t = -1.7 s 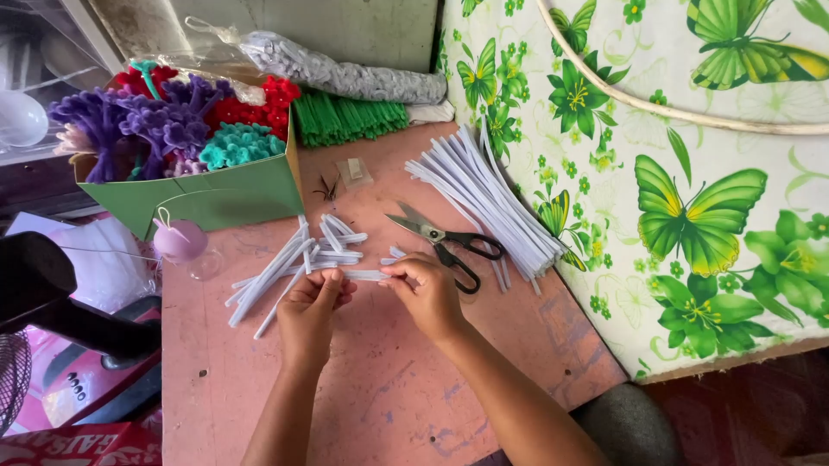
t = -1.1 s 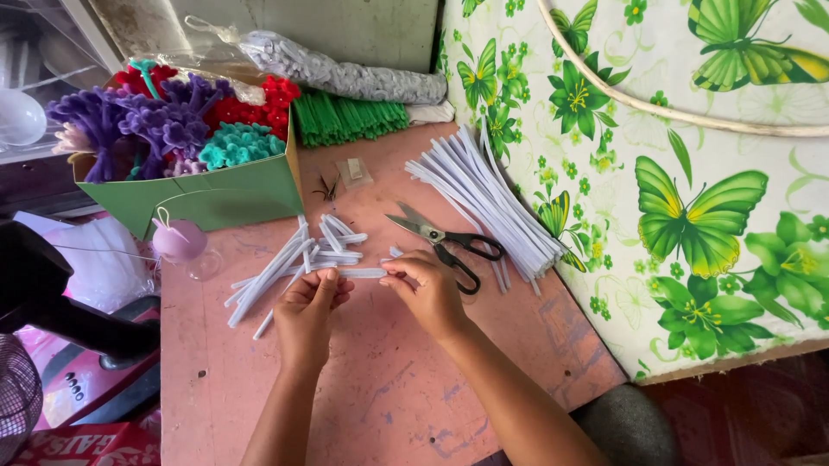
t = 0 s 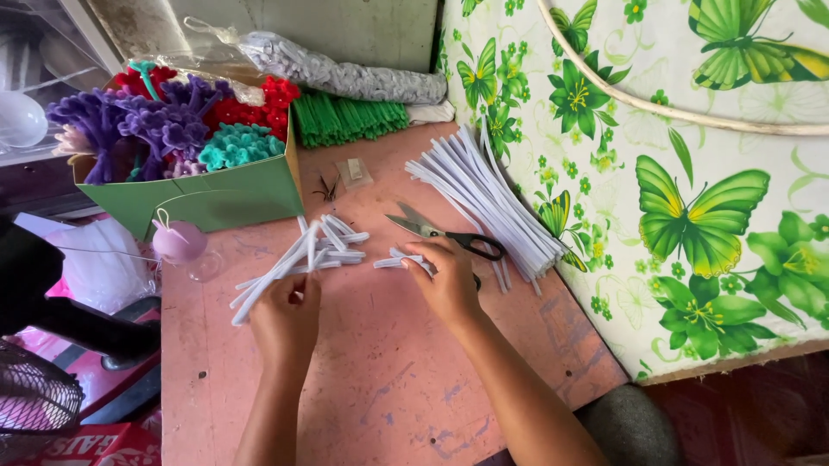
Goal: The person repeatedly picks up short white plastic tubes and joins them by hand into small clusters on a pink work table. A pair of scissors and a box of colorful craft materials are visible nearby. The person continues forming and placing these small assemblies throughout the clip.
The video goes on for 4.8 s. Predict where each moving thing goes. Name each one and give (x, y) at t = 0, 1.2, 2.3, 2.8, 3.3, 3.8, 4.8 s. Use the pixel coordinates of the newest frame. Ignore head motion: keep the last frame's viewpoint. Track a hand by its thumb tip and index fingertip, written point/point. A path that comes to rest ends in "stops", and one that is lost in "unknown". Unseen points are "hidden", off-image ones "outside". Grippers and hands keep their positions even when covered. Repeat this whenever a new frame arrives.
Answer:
white pipe cleaner: (312, 249) (388, 277) (387, 260) (389, 291) (380, 296) (374, 278) (364, 276)
left hand: (313, 283)/(313, 288) (379, 293)/(377, 302) (348, 279)/(344, 271) (357, 285)/(354, 272) (364, 286)/(362, 277) (349, 277)/(351, 276) (339, 274)/(339, 279)
right hand: (402, 260)/(405, 246) (396, 258)/(397, 248) (429, 239)/(429, 242) (401, 255)/(395, 244) (374, 283)/(371, 276) (373, 285)/(372, 268) (380, 277)/(382, 274)

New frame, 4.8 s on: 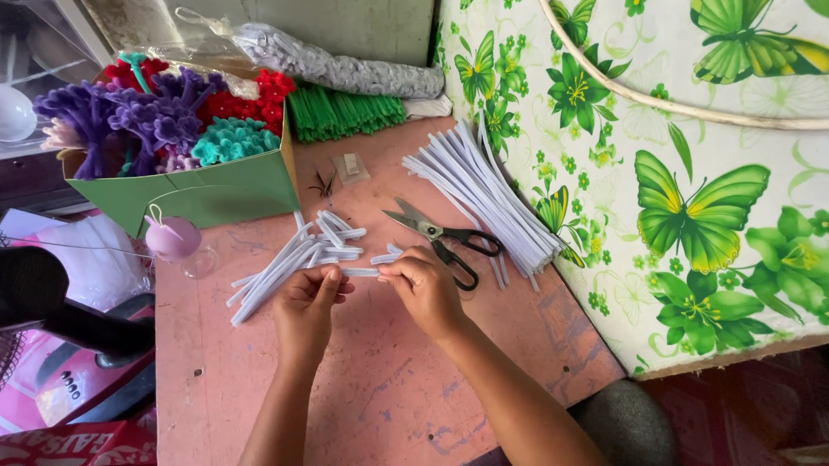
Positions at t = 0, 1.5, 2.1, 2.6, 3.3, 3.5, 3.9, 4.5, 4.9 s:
white pipe cleaner: (360, 272) (394, 253) (394, 253) hidden hidden hidden hidden hidden hidden
white pipe cleaner: hidden (390, 267) (395, 255) (375, 283) (365, 280) (358, 272) (357, 274) (371, 256) (396, 255)
left hand: (336, 270)/(335, 275) (377, 286)/(372, 289) (346, 279)/(345, 270) (351, 279)/(348, 270) (348, 273)/(350, 273) (324, 268)/(330, 272) (324, 269)/(329, 275) (315, 271)/(307, 265) (292, 288)/(278, 275)
right hand: (377, 273)/(379, 270) (411, 242)/(402, 242) (440, 228)/(435, 223) (371, 272)/(366, 260) (367, 280)/(363, 270) (365, 287)/(365, 262) (371, 282)/(368, 264) (402, 265)/(398, 258) (397, 263)/(402, 242)

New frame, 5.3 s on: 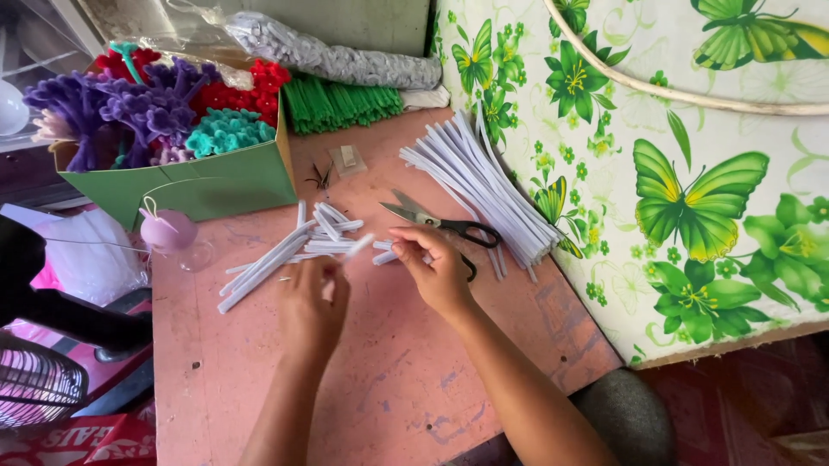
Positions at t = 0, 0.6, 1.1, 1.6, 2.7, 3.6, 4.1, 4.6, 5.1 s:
white pipe cleaner: (355, 249) (386, 263) (385, 255) (375, 261) (353, 264) (399, 239) (399, 232) stops
white pipe cleaner: hidden hidden hidden hidden hidden hidden (279, 274) (390, 256) (396, 250)
left hand: (337, 272)/(336, 270) (359, 274)/(361, 274) (366, 275)/(362, 274) (345, 266)/(350, 271) (324, 258)/(325, 261) (268, 263)/(247, 248) (279, 269)/(278, 261) (373, 281)/(369, 278) (367, 278)/(361, 275)
right hand: (391, 246)/(388, 231) (400, 241)/(403, 253) (410, 236)/(407, 230) (398, 240)/(395, 229) (364, 274)/(361, 254) (400, 254)/(409, 225) (393, 244)/(401, 220) (413, 235)/(407, 226) (430, 219)/(426, 221)

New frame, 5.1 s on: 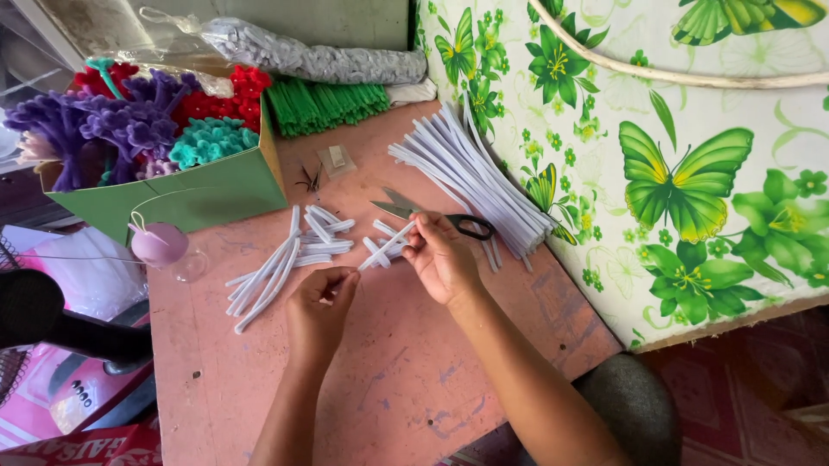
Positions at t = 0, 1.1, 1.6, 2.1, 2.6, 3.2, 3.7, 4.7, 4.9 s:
white pipe cleaner: (386, 247) (357, 274) (345, 264) (346, 264) (395, 235) (387, 232) stops
white pipe cleaner: hidden hidden hidden hidden hidden (291, 286) (374, 253) (362, 270) (357, 271)
left hand: (359, 277)/(353, 275) (351, 274)/(346, 263) (312, 264)/(315, 261) (318, 263)/(323, 266) (267, 284)/(259, 277) (300, 266)/(304, 263) (351, 270)/(347, 275) (348, 277)/(343, 261) (351, 278)/(348, 266)
right hand: (419, 214)/(415, 216) (359, 268)/(354, 268) (359, 274)/(358, 256) (365, 264)/(363, 262) (396, 239)/(402, 219) (385, 241)/(386, 220) (400, 232)/(397, 232) (371, 260)/(356, 253) (364, 264)/(359, 264)

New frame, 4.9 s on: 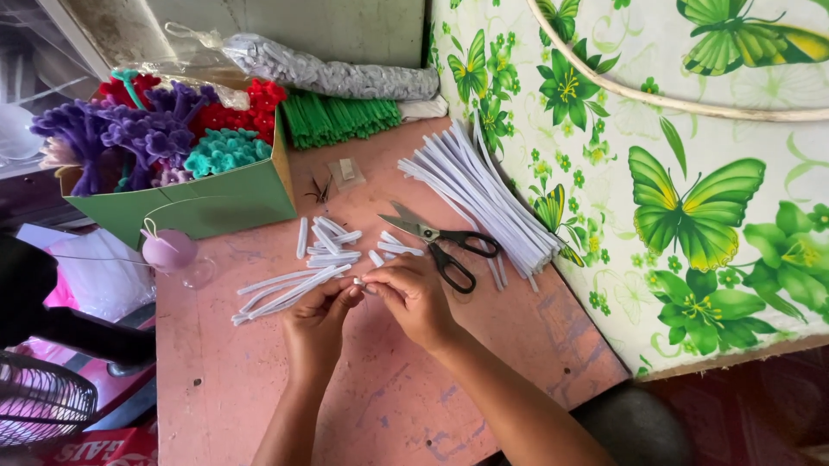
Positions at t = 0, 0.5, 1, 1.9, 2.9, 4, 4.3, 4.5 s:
white pipe cleaner: (361, 285) (358, 283) (353, 278) (400, 255) hidden hidden hidden hidden
white pipe cleaner: hidden hidden hidden (300, 276) (389, 267) (355, 288) stops
left hand: (356, 291)/(354, 279) (351, 282)/(350, 277) (321, 277)/(327, 278) (320, 297)/(309, 288) (363, 291)/(359, 289) (361, 288)/(355, 277) (363, 288)/(358, 279) (354, 283)/(353, 278)
right hand: (369, 278)/(364, 278) (363, 286)/(355, 276) (368, 285)/(368, 270) (393, 264)/(401, 240) (416, 245)/(411, 247) (358, 291)/(352, 286) stops

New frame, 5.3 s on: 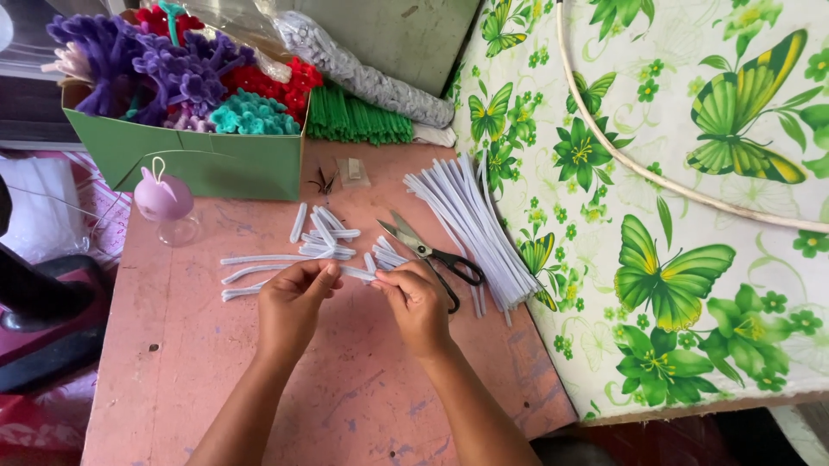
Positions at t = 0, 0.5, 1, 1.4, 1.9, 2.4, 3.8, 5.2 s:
white pipe cleaner: (356, 273) (395, 258) (392, 256) hidden hidden hidden hidden hidden
white pipe cleaner: hidden hidden (306, 261) (369, 267) (384, 270) (386, 261) (359, 273) (389, 255)
white pipe cleaner: hidden hidden hidden (338, 300) (338, 300) (338, 300) (338, 300) (369, 276)
left hand: (337, 267)/(338, 267) (295, 283)/(289, 270) (285, 271)/(282, 268) (343, 274)/(344, 273) (357, 282)/(355, 281) (349, 273)/(345, 266) (331, 266)/(332, 267) (366, 288)/(368, 288)
right hand: (370, 280)/(373, 276) (397, 264)/(414, 242) (395, 264)/(408, 244) (381, 275)/(382, 255) (412, 258)/(407, 260) (432, 248)/(428, 246) (363, 285)/(369, 261) (379, 275)/(381, 271)

